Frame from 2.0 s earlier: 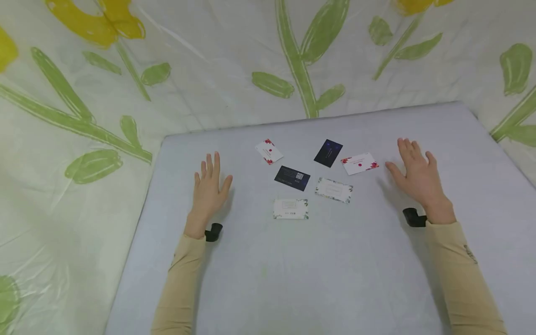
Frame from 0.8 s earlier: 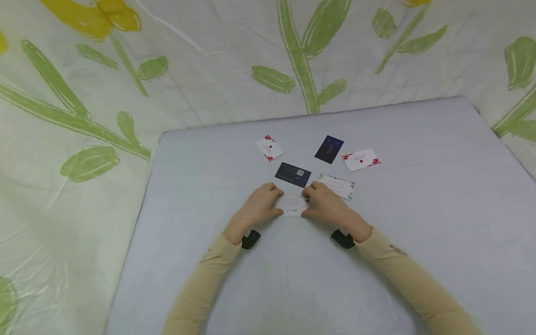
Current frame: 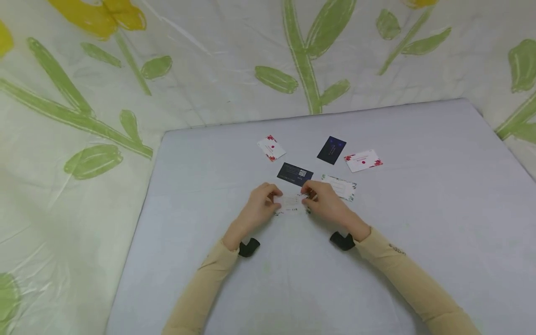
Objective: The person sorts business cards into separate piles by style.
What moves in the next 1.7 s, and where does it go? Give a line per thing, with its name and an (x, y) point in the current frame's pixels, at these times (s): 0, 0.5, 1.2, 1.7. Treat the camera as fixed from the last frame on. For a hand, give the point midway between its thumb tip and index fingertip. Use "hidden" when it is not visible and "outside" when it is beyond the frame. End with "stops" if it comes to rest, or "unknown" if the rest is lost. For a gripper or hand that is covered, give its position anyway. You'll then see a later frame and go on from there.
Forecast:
white card with green leafy border: (291, 204) (267, 191) stops
left hand: (277, 200) (252, 186) (249, 188) (255, 183)
right hand: (298, 198) (274, 182) (269, 185) (278, 177)

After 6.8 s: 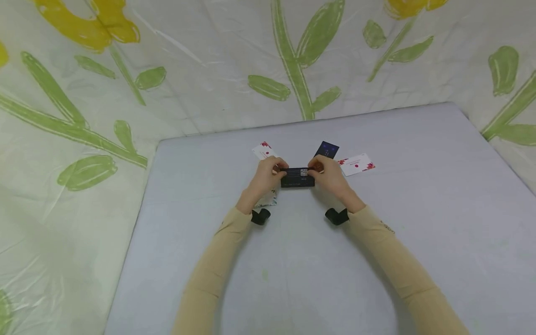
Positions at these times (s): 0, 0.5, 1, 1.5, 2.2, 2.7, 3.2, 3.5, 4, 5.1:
dark card with QR code: (297, 177) (302, 191) (301, 192) (309, 191) (309, 191) (309, 191) (309, 191) (309, 191) hidden hidden
dark card with blue-purple pattern: (327, 152) (327, 152) (327, 152) (327, 152) (327, 154) (327, 154) (320, 153) (309, 169) (302, 189) (302, 191)
left hand: (284, 171) (286, 185) (287, 187) (296, 177) (318, 162) (315, 160) (305, 150) (292, 164) (286, 184) (286, 189)
right hand: (305, 170) (307, 182) (307, 184) (317, 160) (326, 148) (327, 147) (324, 148) (316, 162) (309, 182) (307, 188)

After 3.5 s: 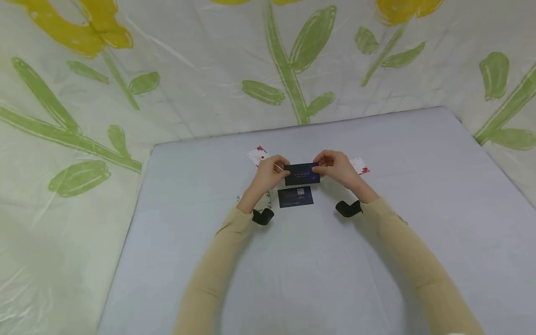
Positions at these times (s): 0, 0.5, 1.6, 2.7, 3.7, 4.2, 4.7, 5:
dark card with blue-purple pattern: (301, 174) (294, 194) (294, 197) (288, 197) stops
white card with red flowers: (358, 167) (358, 167) (358, 167) (355, 168) (342, 176) (336, 189) stops
left hand: (286, 168) (280, 188) (280, 193) (338, 168) (325, 171) (319, 185) stops
right hand: (310, 166) (303, 186) (302, 192) (357, 162) (345, 167) (339, 181) stops

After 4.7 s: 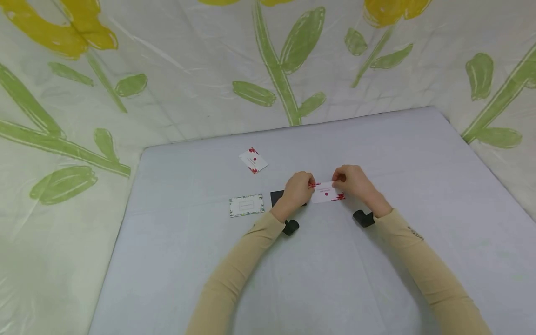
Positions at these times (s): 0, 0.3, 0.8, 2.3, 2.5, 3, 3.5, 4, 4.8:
white card with red flowers: (254, 160) (254, 160) (254, 160) (254, 161) (254, 163) (258, 165) (296, 163) (325, 185) (326, 191)
left hand: (310, 187) (310, 187) (310, 186) (249, 154) (248, 156) (246, 157) (281, 159) (310, 179) (311, 186)
right hand: (331, 183) (331, 184) (327, 182) (254, 168) (255, 169) (263, 161) (302, 156) (331, 175) (333, 183)

